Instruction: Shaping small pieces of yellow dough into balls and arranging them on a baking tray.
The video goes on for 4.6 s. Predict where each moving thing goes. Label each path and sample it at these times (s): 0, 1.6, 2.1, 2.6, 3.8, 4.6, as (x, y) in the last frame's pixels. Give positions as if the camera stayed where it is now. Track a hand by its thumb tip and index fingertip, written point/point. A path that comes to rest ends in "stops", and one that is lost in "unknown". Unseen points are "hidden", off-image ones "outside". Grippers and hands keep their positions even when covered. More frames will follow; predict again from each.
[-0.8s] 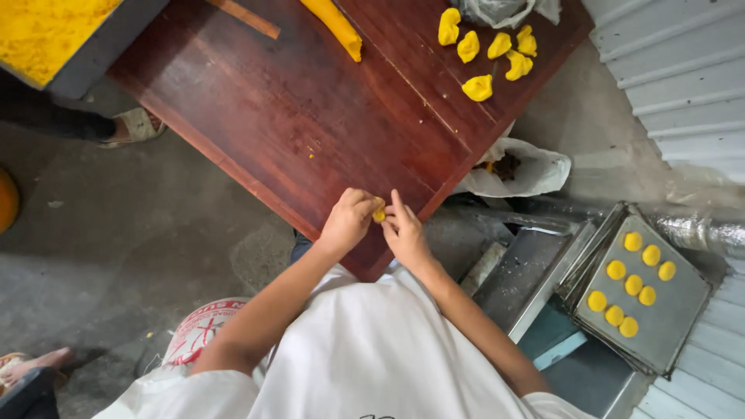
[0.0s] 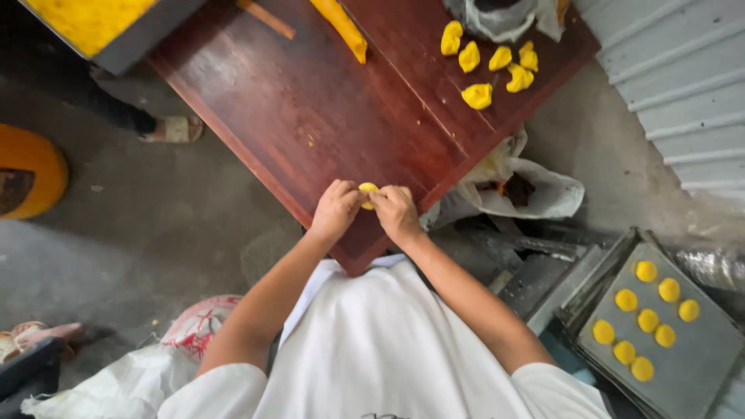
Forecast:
round yellow dough ball: (368, 196) (683, 346) (700, 313) (708, 313) (708, 313) hidden
round yellow dough ball: (665, 335) (665, 335) (665, 335) (686, 332) (623, 252) hidden
small yellow dough lump: hidden hidden hidden hidden outside (265, 88)
right hand: (373, 202)/(369, 199) (684, 344)/(689, 341) (677, 313)/(698, 310) (666, 322)/(670, 325) (418, 200)/(421, 191) (338, 46)/(351, 30)

